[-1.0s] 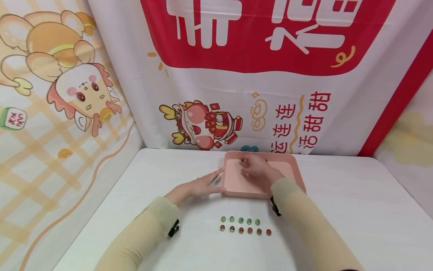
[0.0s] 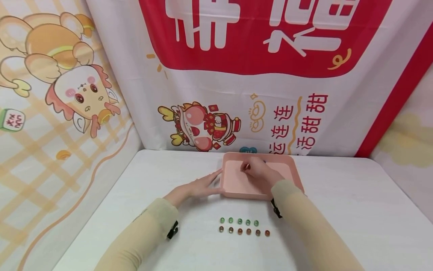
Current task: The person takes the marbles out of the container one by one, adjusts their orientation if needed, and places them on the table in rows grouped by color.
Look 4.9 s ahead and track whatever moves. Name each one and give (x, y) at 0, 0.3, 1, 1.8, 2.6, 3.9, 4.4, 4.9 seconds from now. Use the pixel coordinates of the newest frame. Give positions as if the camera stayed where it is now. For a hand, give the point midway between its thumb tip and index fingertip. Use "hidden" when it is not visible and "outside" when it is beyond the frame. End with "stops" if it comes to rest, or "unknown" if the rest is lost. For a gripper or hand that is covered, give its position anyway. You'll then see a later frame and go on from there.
amber glass marble: (242, 169) (244, 170) (248, 161) (257, 175) (280, 206) (277, 233) stops
right hand: (240, 171) (240, 168) (243, 162) (251, 177) (275, 206) (273, 234) (273, 234) (272, 223)

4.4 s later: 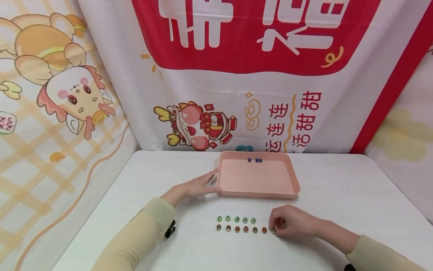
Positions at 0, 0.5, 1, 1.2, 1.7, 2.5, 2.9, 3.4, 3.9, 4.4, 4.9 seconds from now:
right hand: (270, 231) (269, 220) (268, 194) (266, 184) (262, 163) (258, 161) (254, 164) (256, 167) (257, 168) (259, 160) (254, 160)

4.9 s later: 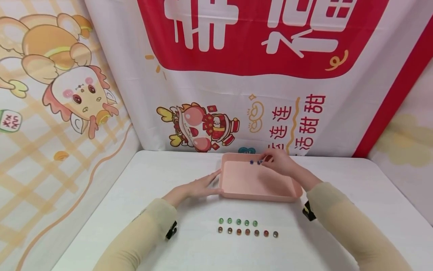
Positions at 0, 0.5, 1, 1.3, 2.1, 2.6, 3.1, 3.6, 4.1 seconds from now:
blue glass marble: (261, 162) (252, 171) (237, 192) (230, 203) (218, 229) (219, 236) (220, 239) stops
right hand: (257, 162) (248, 172) (233, 193) (224, 205) (214, 230) (215, 236) (216, 240) stops

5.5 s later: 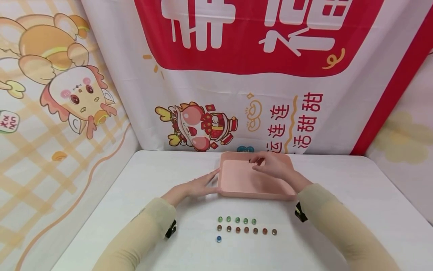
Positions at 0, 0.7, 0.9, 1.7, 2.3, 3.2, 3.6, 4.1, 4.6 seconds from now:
blue glass marble: (257, 161) (257, 161) (257, 161) (258, 168) (259, 165) (251, 182) (250, 190) (243, 207) (235, 221)
right hand: (248, 166) (250, 165) (250, 166) (255, 170) (254, 166) (246, 182) (243, 191) (237, 207) (230, 221)

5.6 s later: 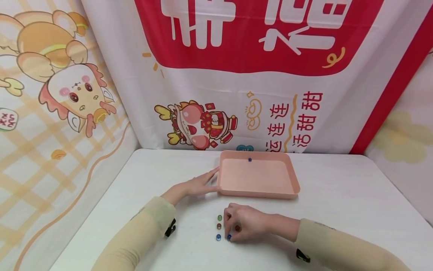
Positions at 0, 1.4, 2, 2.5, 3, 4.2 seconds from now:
right hand: (225, 238) (239, 184) (246, 163) (245, 162) (243, 163) (249, 167)

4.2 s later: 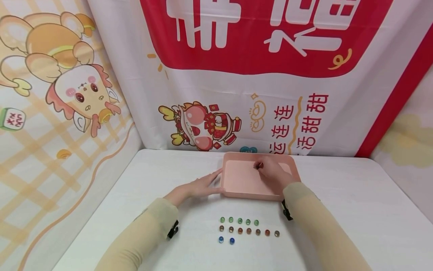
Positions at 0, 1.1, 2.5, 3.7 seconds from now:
blue glass marble: (256, 167) (256, 164) (253, 220) (242, 241)
right hand: (252, 169) (250, 166) (247, 220) (238, 241)

